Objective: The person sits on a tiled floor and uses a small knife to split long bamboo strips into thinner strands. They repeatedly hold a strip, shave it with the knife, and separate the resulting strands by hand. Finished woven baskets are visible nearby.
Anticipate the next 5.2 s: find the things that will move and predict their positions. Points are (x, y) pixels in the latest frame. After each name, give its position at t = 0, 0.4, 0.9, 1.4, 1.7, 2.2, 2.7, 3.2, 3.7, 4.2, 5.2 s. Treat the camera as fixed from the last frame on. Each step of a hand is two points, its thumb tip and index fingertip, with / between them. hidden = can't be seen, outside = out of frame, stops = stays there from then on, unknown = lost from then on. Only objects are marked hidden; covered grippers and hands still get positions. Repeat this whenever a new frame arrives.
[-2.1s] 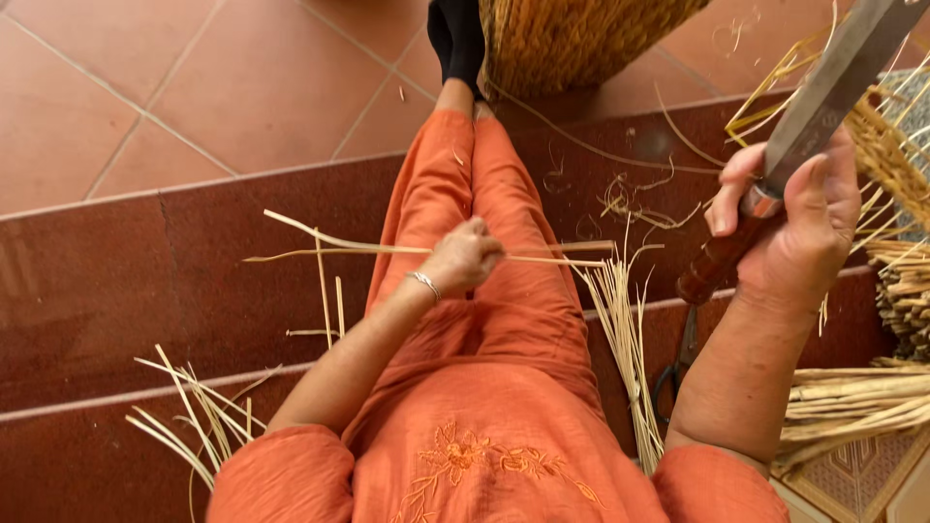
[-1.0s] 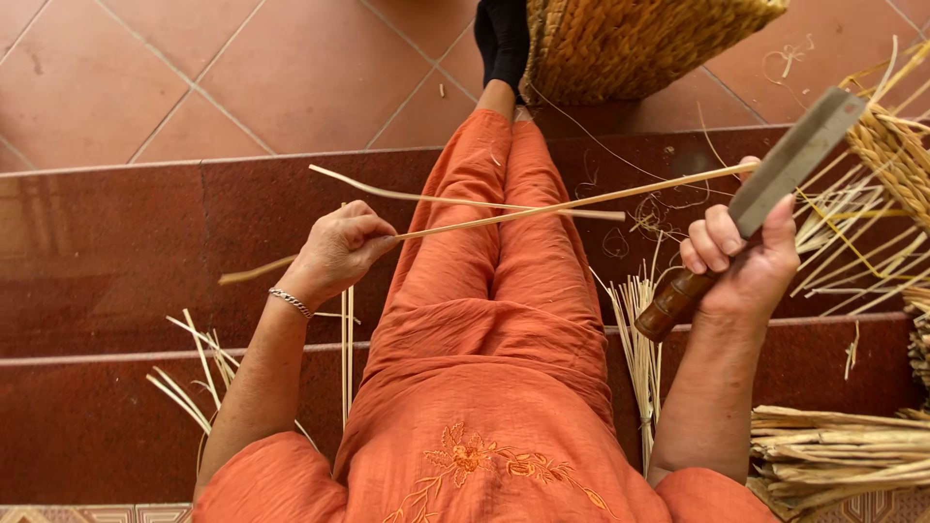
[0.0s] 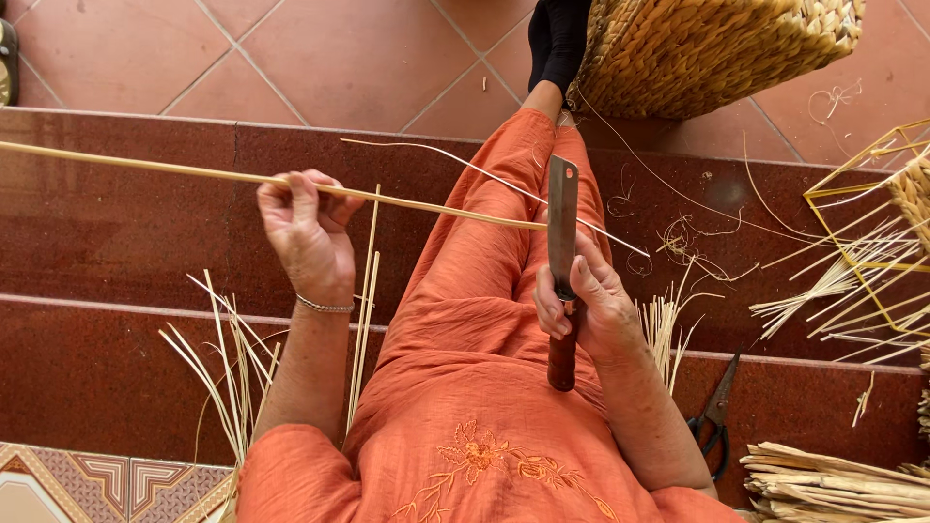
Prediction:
wooden-handled knife: (561, 273) (538, 270) (544, 271) (539, 287) (541, 290) (540, 293) (538, 287) (539, 286) (527, 273) stops
long flat bamboo strip: (276, 180) (385, 220) (377, 228) (388, 247) (389, 247) (389, 251) (385, 246) (386, 235) (386, 235) (370, 232) (350, 220)
left hand: (292, 176)/(295, 178) (364, 230)/(367, 247) (491, 239)/(485, 233) (500, 243)/(495, 242) (500, 247)/(495, 245) (506, 249)/(492, 253) (506, 246)/(489, 251) (507, 246)/(489, 246) (502, 236)/(487, 237) stops
right hand: (586, 262)/(552, 219) (564, 243)/(512, 226) (576, 247)/(510, 216) (576, 271)/(513, 233) (577, 269)/(513, 235) (574, 272)/(511, 241) (572, 273)/(511, 239) (575, 271)/(514, 236) (560, 260)/(503, 226) (560, 262)/(501, 228) (560, 262)/(505, 234)

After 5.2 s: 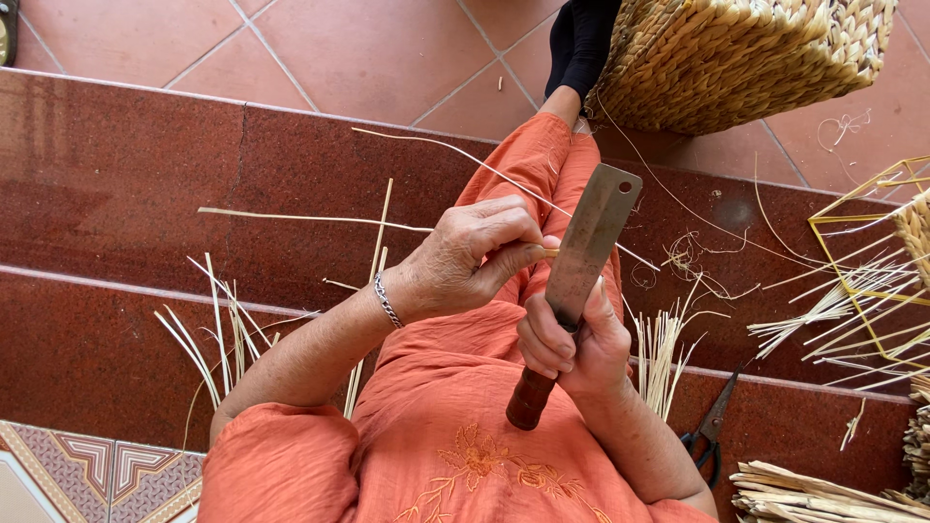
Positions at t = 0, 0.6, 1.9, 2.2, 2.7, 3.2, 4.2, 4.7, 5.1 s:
wooden-handled knife: (570, 293) (570, 285) (548, 277) (544, 264) (546, 271) (537, 268) (539, 264) (532, 257) (535, 247)
long flat bamboo strip: (389, 224) (405, 219) (366, 201) (370, 205) (364, 195) (381, 210) (383, 204) (397, 217) (396, 213)
left hand: (547, 255)/(530, 250) (553, 249)/(529, 244) (524, 244)/(506, 238) (522, 233)/(507, 227) (520, 235)/(493, 232) (513, 236)/(491, 234) (513, 236)/(487, 232) (513, 231)/(496, 232) (519, 236)/(485, 224)
right hand: (605, 279)/(549, 247) (606, 277)/(551, 237) (582, 262)/(528, 241) (578, 245)/(524, 236) (576, 247)/(521, 234) (569, 247)/(516, 239) (569, 240)/(513, 234) (565, 234)/(510, 241) (567, 230)/(522, 230)

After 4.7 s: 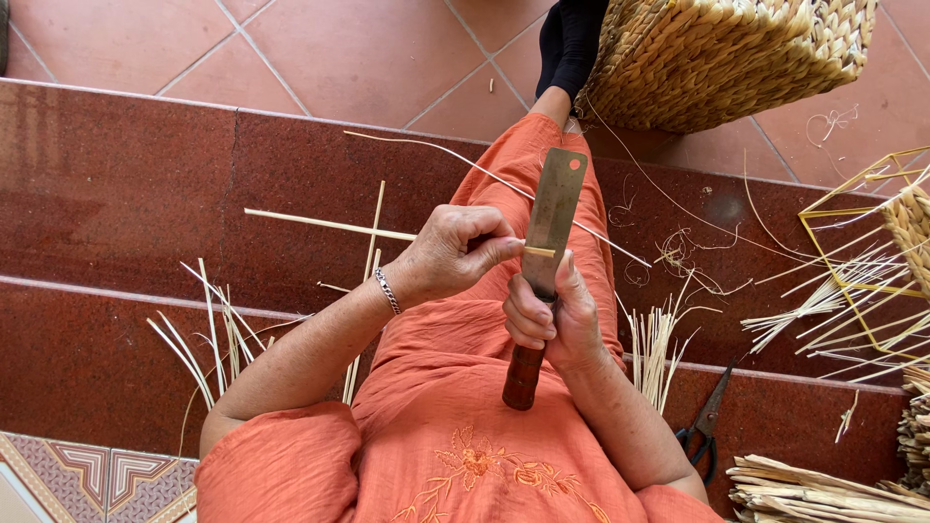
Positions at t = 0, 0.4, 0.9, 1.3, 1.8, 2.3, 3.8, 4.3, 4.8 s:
wooden-handled knife: (542, 276) (545, 266) (527, 270) (532, 264) (567, 244) (548, 256) (647, 290) (622, 221) (606, 205)
long flat bamboo strip: (400, 235) (399, 232) (410, 225) (399, 253) (410, 236) (407, 223) (467, 362) (408, 293) (427, 257)
thin pale bamboo strand: hidden hidden hidden hidden hidden hidden (562, 440) (531, 397) (513, 390)
left hand: (521, 248)/(502, 249) (528, 254)/(491, 242) (516, 254)/(479, 253) (480, 255)/(472, 263) (438, 252)/(434, 260) (461, 248)/(462, 248) (507, 367)/(473, 382) (496, 289)/(436, 296) (472, 258)/(446, 253)
right hand: (575, 252)/(518, 260) (578, 249)/(531, 248) (556, 249)/(520, 256) (563, 237)/(524, 244) (602, 216)/(563, 221) (577, 232)/(531, 230) (687, 309)/(595, 276) (662, 202)/(592, 188) (644, 172)/(588, 169)

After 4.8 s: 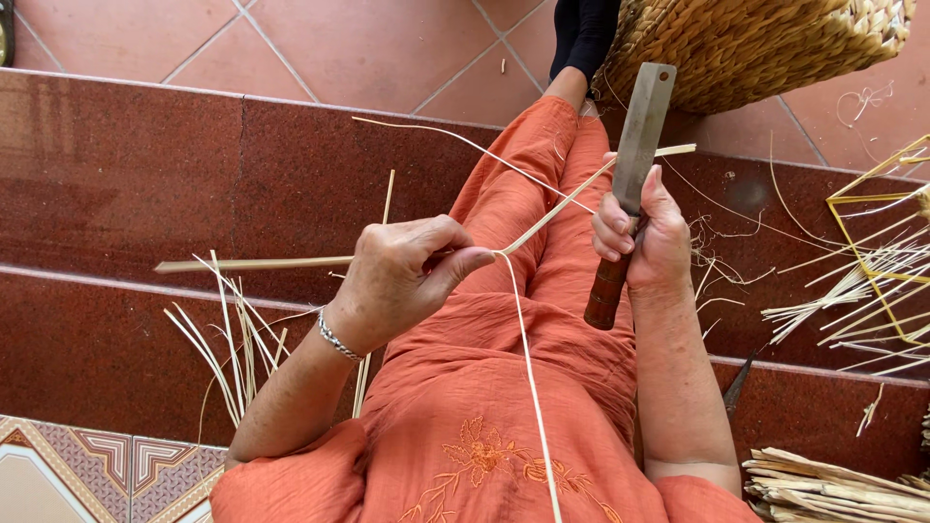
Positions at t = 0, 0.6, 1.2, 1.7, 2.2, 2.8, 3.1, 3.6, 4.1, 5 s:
wooden-handled knife: (628, 198) (554, 278) (584, 227) (578, 202) (588, 198) (551, 227) (558, 214) (549, 207) (563, 214) (513, 201)
long flat bamboo strip: (443, 254) (533, 257) (572, 209) (559, 178) (573, 168) (566, 191) (563, 176) (560, 171) (554, 158) (569, 164)
thin pale bamboo strand: (533, 392) (556, 403) (573, 377) (559, 373) (550, 363) (555, 337) (559, 298) (539, 282) (525, 259) (522, 245)
left hand: (491, 258)/(464, 252) (514, 260)/(483, 252) (510, 218)/(504, 214) (518, 216)/(514, 211) (513, 211)/(513, 207) (524, 190)/(524, 185) (524, 184)/(526, 185) (512, 192)/(513, 190) (492, 169)/(492, 169) (500, 170)/(491, 172)
right hand: (669, 165)/(609, 160) (590, 274)/(527, 248) (619, 205)/(558, 197) (603, 170)/(559, 169) (608, 149)/(567, 149) (573, 196)/(532, 202) (581, 167)/(531, 165) (554, 142)/(524, 161) (588, 140)/(531, 138) (504, 144)/(465, 151)

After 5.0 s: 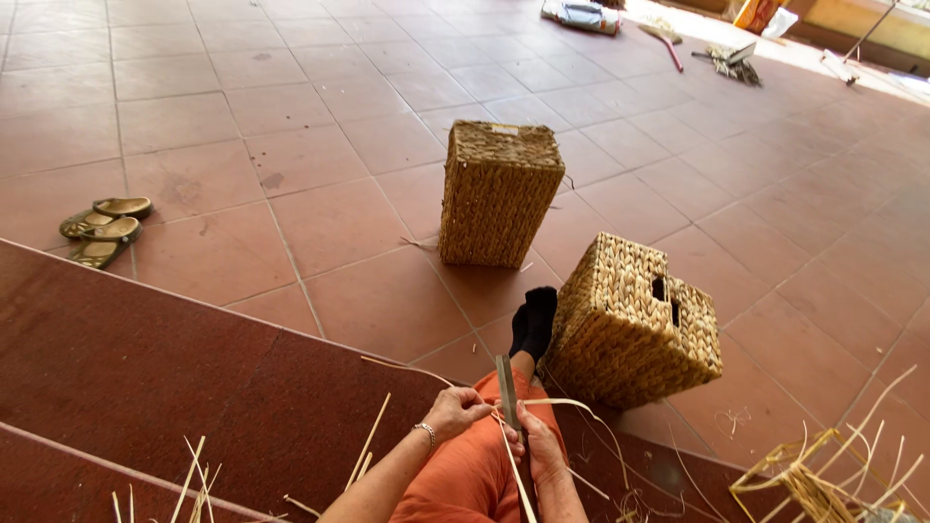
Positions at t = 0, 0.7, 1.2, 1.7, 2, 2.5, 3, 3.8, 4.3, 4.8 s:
wooden-handled knife: (514, 421) (509, 425) (504, 419) (509, 410) (508, 445) (508, 450) (506, 449) (516, 441) (506, 447) (527, 435)
long flat bamboo strip: (552, 402) (551, 402) (549, 407) (560, 396) (553, 407) (552, 388) (572, 392) (581, 392) (575, 382) (508, 351)
thin pale bamboo strand: (514, 469) (487, 473) (470, 474) (500, 445) (508, 408) (568, 246) (492, 285) (596, 244) (512, 345) (523, 322)
left hand: (503, 403)/(495, 405) (487, 415)/(485, 414) (489, 424)/(493, 421) (475, 388)/(475, 411) (480, 388)/(477, 413) (498, 410)/(497, 421) (499, 409)/(493, 419) (491, 414)/(491, 429) (489, 416)/(487, 425) (473, 401)/(476, 407)
right hand: (513, 379)/(484, 382) (507, 382)/(483, 393) (496, 385)/(465, 391) (515, 378)/(482, 385) (514, 388)/(473, 392) (509, 396)/(490, 407) (506, 399)/(493, 411) (517, 395)/(499, 401) (511, 412)/(486, 415) (513, 403)/(497, 393)

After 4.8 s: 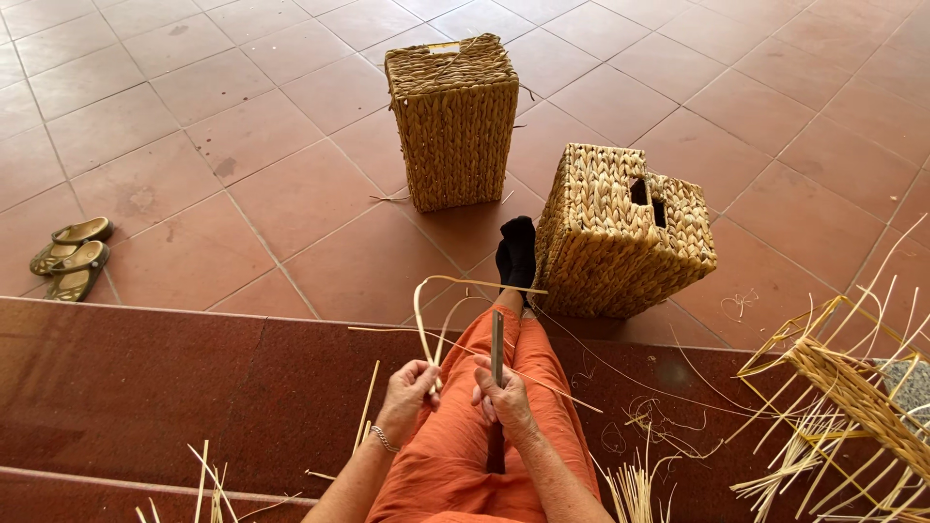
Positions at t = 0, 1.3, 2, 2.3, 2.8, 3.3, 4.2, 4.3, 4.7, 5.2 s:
wooden-handled knife: (497, 381) (493, 365) (492, 377) (502, 399) (554, 403) (557, 419) (573, 439) (571, 439) (571, 451) (565, 447)
long flat bamboo strip: (465, 299) (473, 320) (429, 302) (419, 339) (422, 377) (444, 373) (443, 359) stops
thin pale bamboo strand: (429, 280) outside outside hidden hidden hidden hidden hidden hidden hidden
left hand: (440, 358)/(444, 363) outside (404, 442)/(418, 421) (493, 429)/(494, 412) (515, 382)/(524, 373) (526, 392)/(526, 388) (535, 411)/(540, 394) (536, 412)/(541, 397) (534, 422)/(538, 405) (533, 425)/(537, 411)
right hand: (475, 354)/(462, 345) (466, 357)/(463, 350) (479, 385)/(472, 378) (497, 393)/(487, 391) (576, 395)/(545, 364) (582, 412)/(538, 385) (596, 439)/(553, 411) (595, 442)/(551, 426) (593, 454)/(550, 437) (589, 455)/(553, 427)

